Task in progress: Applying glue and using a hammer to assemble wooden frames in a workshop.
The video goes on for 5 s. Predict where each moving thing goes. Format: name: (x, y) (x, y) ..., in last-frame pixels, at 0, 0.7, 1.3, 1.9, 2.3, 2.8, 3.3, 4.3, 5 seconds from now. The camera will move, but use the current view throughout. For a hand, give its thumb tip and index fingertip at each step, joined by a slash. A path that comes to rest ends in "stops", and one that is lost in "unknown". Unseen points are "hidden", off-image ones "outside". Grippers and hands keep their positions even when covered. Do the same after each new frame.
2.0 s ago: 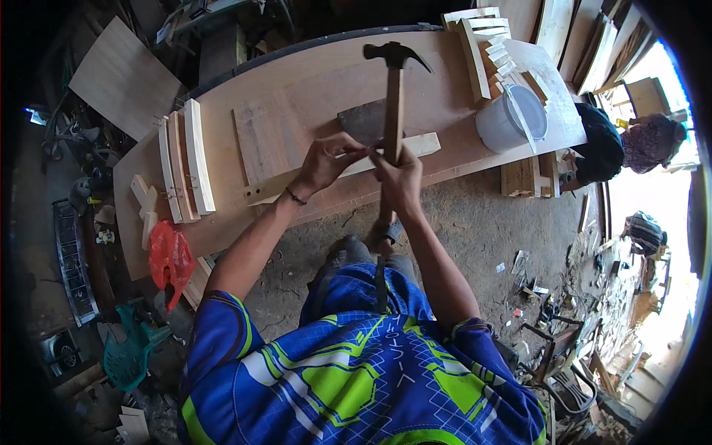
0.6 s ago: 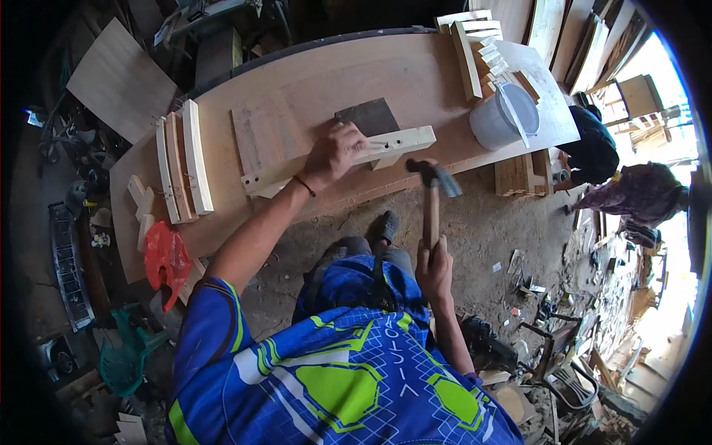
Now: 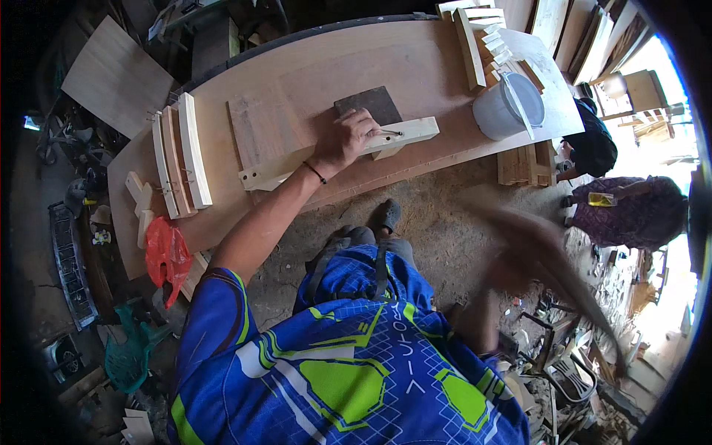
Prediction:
claw hammer with wooden handle: (556, 273) (440, 243) (424, 149) (431, 186) (445, 203) (448, 178) (430, 181) (608, 252) (444, 249)
wooden frame piece (curved rail with two blocks): (339, 151) (337, 134) (306, 135) (317, 137) (313, 110) (324, 151) (321, 142) (321, 144) (327, 145)
metal nail punch: (388, 132) hidden hidden hidden hidden (375, 126) (385, 114) (384, 106) (405, 112)
left hand: (376, 134)/(375, 130) (339, 124)/(348, 134) (282, 140)/(287, 126) (321, 106)/(315, 108) (310, 80)/(304, 83) (362, 122)/(359, 122) (378, 109)/(374, 109) (372, 104)/(366, 106) (390, 111)/(386, 111)
right hand: (474, 246)/(461, 222) (435, 265)/(442, 272) (426, 183)/(438, 185) (427, 213)/(432, 214) (439, 214)/(437, 218) (432, 203)/(438, 200) (427, 207)/(435, 209) (596, 251)/(601, 242) (439, 266)/(443, 272)

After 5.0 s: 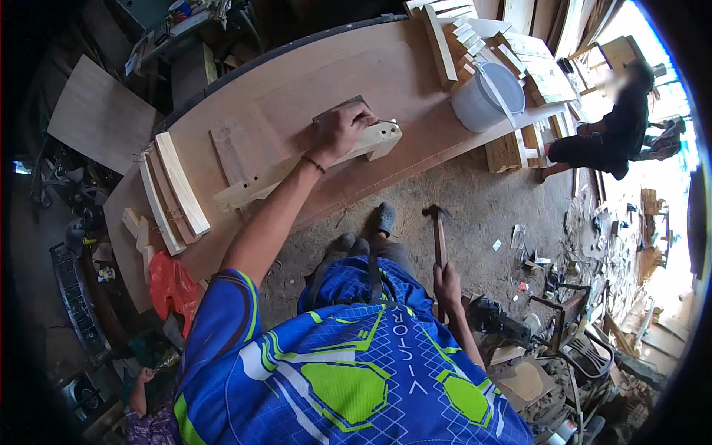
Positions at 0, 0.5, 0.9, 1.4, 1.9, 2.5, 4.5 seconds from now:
claw hammer with wooden handle: (441, 247) (669, 319) (524, 193) (430, 187) (394, 84) (399, 93) (378, 71)
wooden frame piece (curved rail with two blocks): (311, 162) (309, 161) (308, 163) (311, 170) (341, 152) (324, 50) (345, 107)
thin wooden glue stick: (503, 106) (503, 106) (503, 106) (503, 106) (503, 106) (503, 106) (417, 33)
metal nail punch: (384, 120) (382, 124) (380, 124) (381, 134) hidden hidden hidden
left hand: (369, 121)/(365, 122) (370, 118)/(366, 118) (368, 120)/(365, 120) (371, 130)/(367, 129) (374, 133)/(374, 117) (281, 72)/(260, 58) (298, 130)/(278, 123)
right hand: (437, 265)/(442, 270) (563, 282)/(564, 262) (507, 203)/(508, 197) (426, 210)/(431, 214) (395, 117)/(403, 118) (403, 101)/(404, 88) (416, 85)/(413, 76)

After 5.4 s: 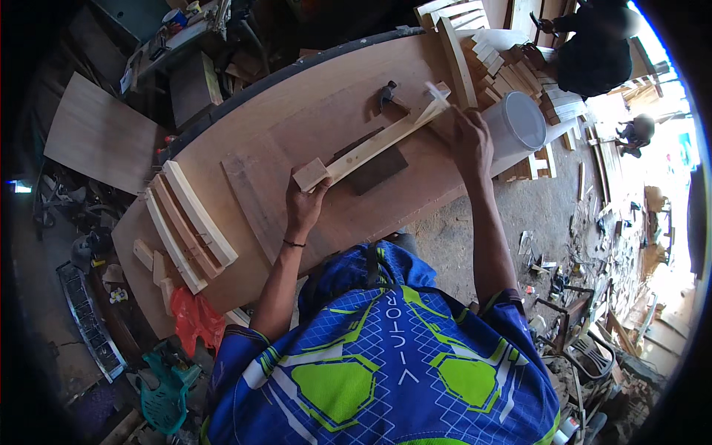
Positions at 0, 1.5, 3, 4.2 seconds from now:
curved wooden rail with nails: (200, 214) (200, 214) (195, 208) (458, 101)
thin wooden glue stick: (445, 103) (292, 242) (511, 114) hidden
left hand: (332, 179)/(315, 169) (338, 184)/(322, 170) (231, 244)/(215, 244) (317, 194)/(294, 174)
right hand: (459, 122)/(454, 108) (330, 253)/(313, 247) (500, 112)/(499, 119) (472, 68)/(441, 72)

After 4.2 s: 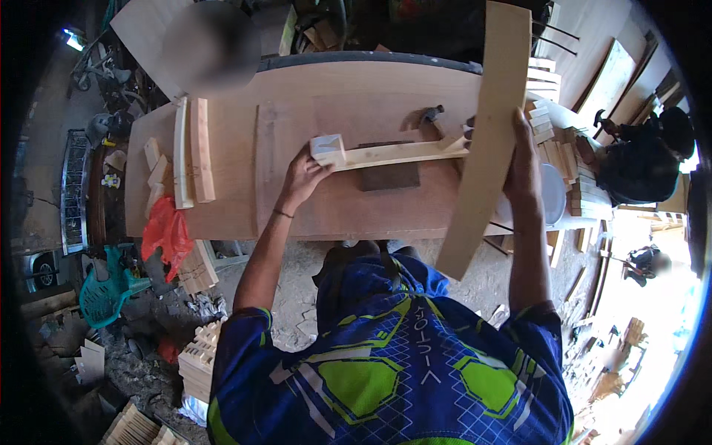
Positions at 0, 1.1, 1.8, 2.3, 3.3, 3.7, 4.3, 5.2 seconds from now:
claw hammer with wooden handle: (441, 133) (441, 133) (441, 133) (463, 172) (568, 154) (480, 152) (538, 195) (502, 136)
wooden frame piece (curved rail with two blocks): (395, 154) (446, 144) (444, 146) (445, 148) (450, 146) (448, 145) (451, 148) (445, 145)
curved wooden rail with nails: (492, 139) (450, 130) (447, 134) (441, 135) (462, 129) (455, 134) (470, 132) (463, 128)
left hand: (332, 165)/(322, 139) (402, 149)/(387, 134) (399, 141)/(385, 120) (404, 143)/(388, 121) (400, 142)/(388, 119) stops
right hand: (517, 114)/(490, 109) (465, 124)/(437, 107) (467, 122)/(438, 106) (466, 186)/(468, 175) (519, 218)/(513, 200) (472, 208)/(484, 207) (476, 211)/(480, 202) (484, 211)/(490, 214)

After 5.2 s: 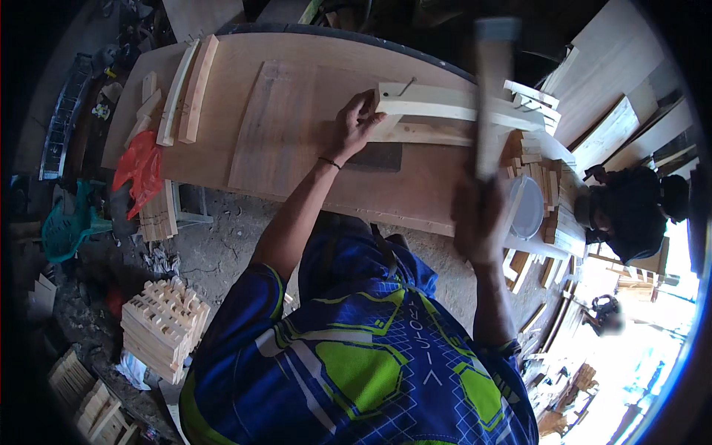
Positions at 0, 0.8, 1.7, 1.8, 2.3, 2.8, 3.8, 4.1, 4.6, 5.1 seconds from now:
claw hammer with wooden handle: (492, 111) (441, 63) (451, 63) (460, 63) (463, 130) (574, 224) (472, 177) (472, 177) (451, 187) (428, 200)
wooden frame piece (curved rail with two blocks): (432, 135) (425, 135) (428, 136) (428, 136) (432, 135) (438, 138) (403, 98) (395, 125) (399, 132) (408, 123)
curved wooden rail with nails: (454, 106) (460, 108) (466, 113) (466, 113) (467, 111) (461, 109) (439, 84) (410, 85) (424, 106) (437, 86)
left hand: (385, 115)/(377, 95) (390, 116)/(379, 90) (401, 113)/(384, 92) (398, 112)/(383, 91) (394, 116)/(384, 92) (391, 116)/(380, 102) (360, 156)/(358, 122) (332, 101)/(315, 57) (342, 125)/(338, 91) (357, 110)/(352, 85)
right hand: (463, 183)/(468, 190) (439, 101)/(451, 86) (437, 101)/(452, 89) (443, 103)/(457, 92) (463, 177)/(470, 177) (486, 227)/(495, 224) (427, 85)/(439, 69) (429, 93)/(423, 70) (430, 149)/(454, 130) (411, 208)/(419, 205)

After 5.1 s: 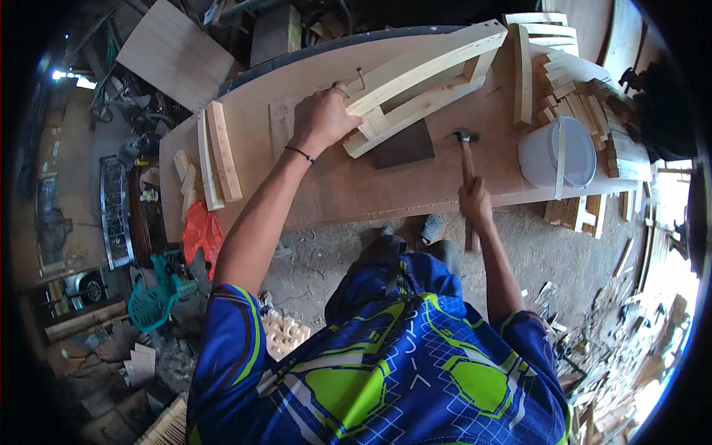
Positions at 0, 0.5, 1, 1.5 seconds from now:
claw hammer with wooden handle: (468, 178) (310, 246) (360, 171) (526, 189)
curved wooden rail with nails: (423, 61) (434, 77) (444, 78) (438, 78)
left hand: (359, 122)/(344, 99) (365, 120)/(355, 98) (375, 118)/(362, 94) (370, 115)/(363, 96)
right hand: (459, 188)/(468, 181) (331, 258)/(318, 233) (375, 199)/(382, 178) (488, 240)/(489, 215)

